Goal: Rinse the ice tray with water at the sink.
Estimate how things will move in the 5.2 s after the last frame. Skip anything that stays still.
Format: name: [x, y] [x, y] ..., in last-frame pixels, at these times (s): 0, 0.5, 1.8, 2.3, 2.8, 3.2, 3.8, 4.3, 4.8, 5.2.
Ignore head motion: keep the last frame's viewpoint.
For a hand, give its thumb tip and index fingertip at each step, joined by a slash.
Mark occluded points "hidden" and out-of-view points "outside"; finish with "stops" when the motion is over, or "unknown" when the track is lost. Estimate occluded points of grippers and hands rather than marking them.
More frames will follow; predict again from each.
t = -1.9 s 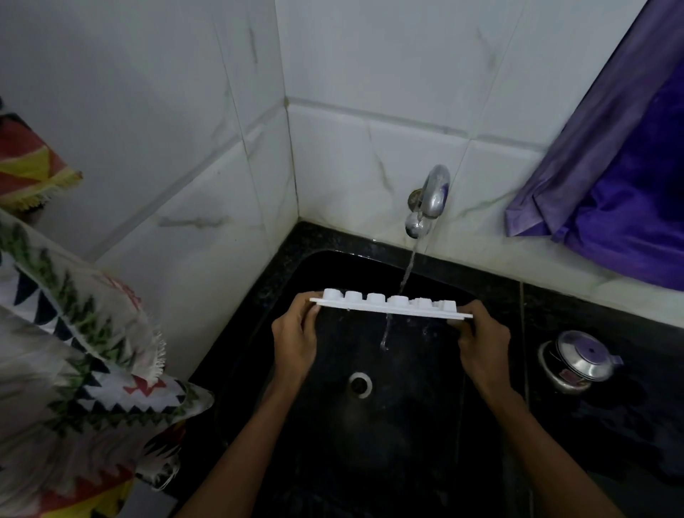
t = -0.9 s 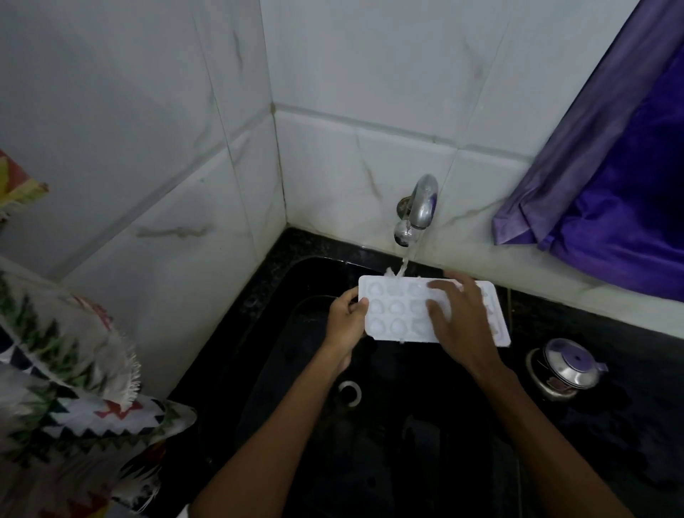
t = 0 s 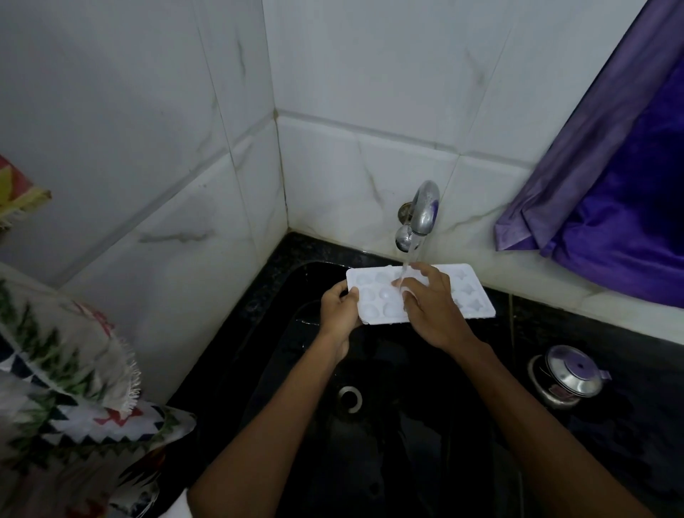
white ice tray: [419, 294] [418, 295] [426, 291] [408, 312] [406, 343] [414, 322] [414, 332] [441, 314] [454, 315] [449, 317]
left hand: [354, 291]/[361, 283] [357, 289]/[363, 278] [362, 286]/[366, 278] [347, 305]/[354, 293] [343, 332]/[345, 317] [334, 322]/[344, 310] [347, 319]/[352, 298] [373, 303]/[377, 295] [381, 302]/[389, 297] [379, 304]/[384, 297]
right hand: [409, 294]/[398, 288] [403, 300]/[386, 295] [410, 313]/[396, 312] [461, 307]/[462, 295] [460, 350]/[467, 351] [472, 336]/[475, 333] [475, 335]/[475, 331] [418, 303]/[416, 294] [407, 297]/[397, 300] [399, 295]/[391, 304]

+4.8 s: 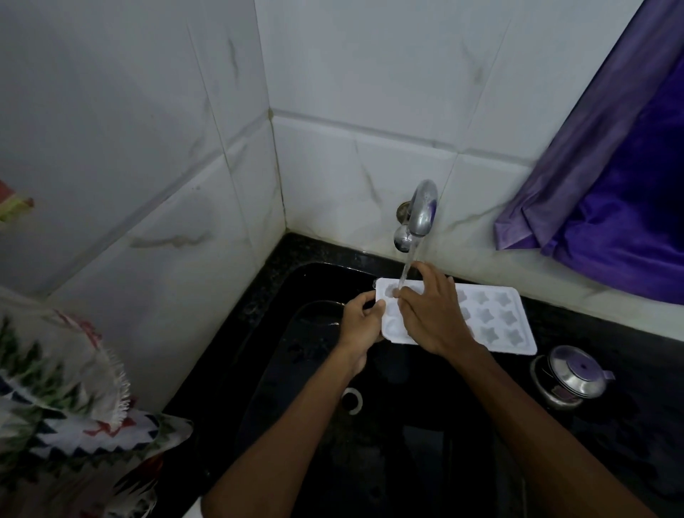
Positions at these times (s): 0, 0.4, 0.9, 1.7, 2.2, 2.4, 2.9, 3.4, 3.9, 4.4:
white ice tray: [454, 316] [449, 318] [435, 310] [432, 315] [431, 302] [434, 300] [434, 297] [396, 342] [381, 365] [370, 335]
left hand: [380, 304]/[388, 298] [378, 306]/[383, 298] [365, 301]/[367, 295] [364, 305]/[367, 298] [368, 295]/[370, 290] [372, 293]/[373, 287] [373, 288]/[373, 283] [342, 330]/[345, 320] [309, 353]/[323, 335] [315, 314]/[327, 309]
right hand: [406, 299]/[396, 301] [398, 297]/[390, 306] [391, 323]/[382, 312] [385, 323]/[378, 316] [395, 330]/[386, 324] [395, 322]/[387, 317] [393, 317]/[390, 313] [448, 341]/[478, 334] [429, 375]/[436, 374] [439, 358]/[422, 351]

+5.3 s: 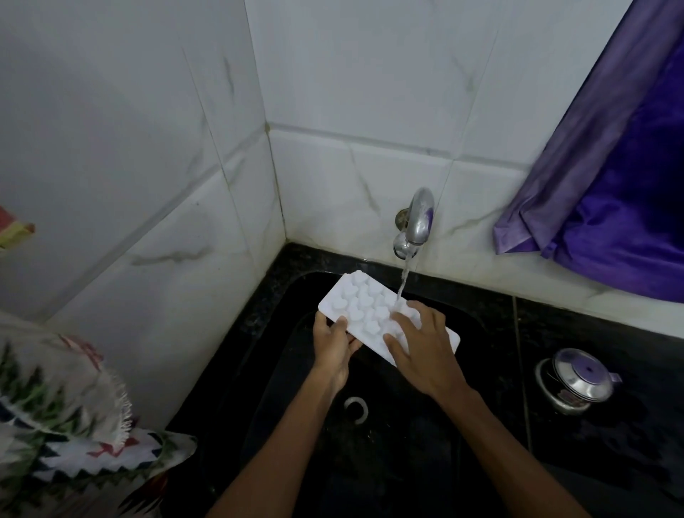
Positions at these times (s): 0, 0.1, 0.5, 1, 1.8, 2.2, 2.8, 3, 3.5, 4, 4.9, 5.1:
white ice tray: [387, 321] [386, 324] [397, 319] [405, 321] [399, 332] [364, 329] [353, 324] [357, 331] [354, 335] [348, 341] [370, 327] [383, 324]
left hand: [346, 318]/[341, 302] [345, 320]/[339, 304] [359, 331]/[350, 317] [335, 321]/[350, 318] [333, 352]/[340, 342] [299, 348]/[307, 337] [290, 335]/[295, 326] [295, 338]/[300, 330] [292, 346]/[298, 337] [291, 350]/[291, 340] [309, 343]/[316, 339] [321, 333]/[324, 328]
right hand: [389, 335]/[394, 319] [393, 335]/[401, 318] [450, 329]/[472, 321] [461, 332]/[467, 324] [455, 333]/[463, 319] [421, 332]/[425, 319] [411, 330]/[415, 307] [415, 338]/[397, 322] [410, 338]/[391, 327] [418, 359]/[402, 335] [432, 325]/[437, 311] [447, 329]/[448, 315]

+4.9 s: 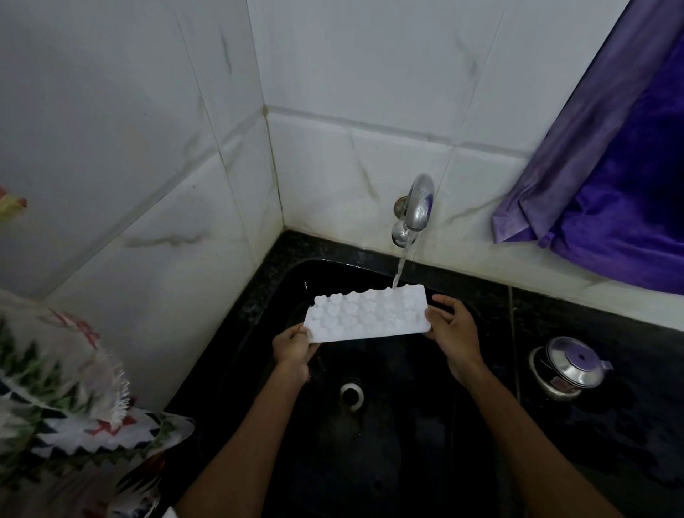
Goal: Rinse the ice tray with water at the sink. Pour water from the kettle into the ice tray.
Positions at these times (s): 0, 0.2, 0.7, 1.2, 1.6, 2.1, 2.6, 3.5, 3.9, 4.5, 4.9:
white ice tray: [367, 314] [380, 311] [387, 355] [375, 348] [372, 347] [365, 366] [365, 362] [367, 364] [391, 394] [514, 448] [599, 498]
left hand: [306, 330]/[313, 325] [318, 320]/[321, 315] [324, 342]/[328, 345] [308, 348]/[309, 346] [291, 333]/[311, 341] [295, 344]/[307, 331] [296, 345]/[300, 322] [295, 359]/[296, 334] [324, 374]/[330, 357] [424, 411]/[427, 396] [498, 450]/[497, 436]
right hand: [428, 313]/[434, 299] [443, 317]/[445, 303] [441, 365]/[437, 369] [438, 370]/[444, 368] [445, 355]/[447, 352] [439, 320]/[433, 306] [400, 224]/[399, 226] [436, 333]/[434, 326] [451, 403]/[446, 392] [594, 465]/[588, 451] outside/[678, 511]

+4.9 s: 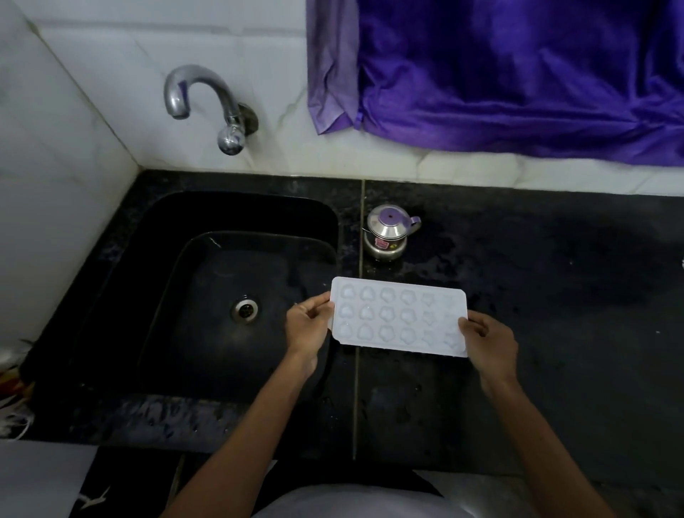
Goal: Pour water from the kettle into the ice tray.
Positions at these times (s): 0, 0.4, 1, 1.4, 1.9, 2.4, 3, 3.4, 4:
white ice tray: [400, 316] [410, 325] [286, 245] [235, 247] [344, 257] [415, 321] stops
left hand: [330, 305]/[332, 296] [343, 314]/[343, 306] [202, 255]/[201, 244] [148, 270]/[150, 259] [263, 252]/[266, 240] [347, 302]/[349, 295] [346, 311]/[348, 305] [363, 249]/[355, 235] [391, 242]/[373, 215]
right hand: [462, 319]/[464, 312] [473, 327]/[473, 320] [356, 252]/[362, 245] [329, 244]/[315, 242] [410, 258]/[418, 249] [475, 323]/[476, 316] [475, 324]/[478, 317] [449, 252]/[450, 243] [413, 219]/[412, 231]

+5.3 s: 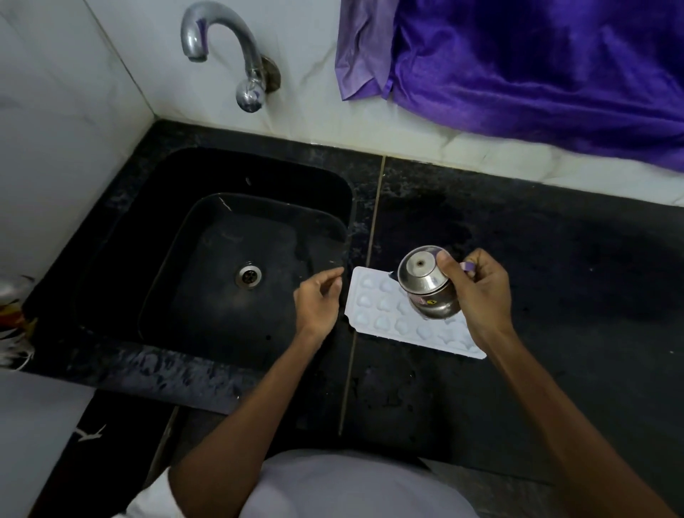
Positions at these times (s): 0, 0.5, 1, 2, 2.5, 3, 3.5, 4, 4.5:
small steel kettle with purple-topped lid: [431, 281] [423, 276] [441, 278] [463, 292] [469, 295] [469, 294] [493, 300] [494, 300] [514, 308]
left hand: [337, 281]/[340, 269] [344, 289]/[349, 277] stops
right hand: [443, 254]/[469, 276] [432, 250]/[456, 272] [452, 253]/[475, 276] [477, 267]/[498, 294] [483, 270]/[506, 297] [485, 269]/[506, 294] [512, 276]/[532, 302] [512, 277]/[532, 302] [538, 285]/[560, 314]

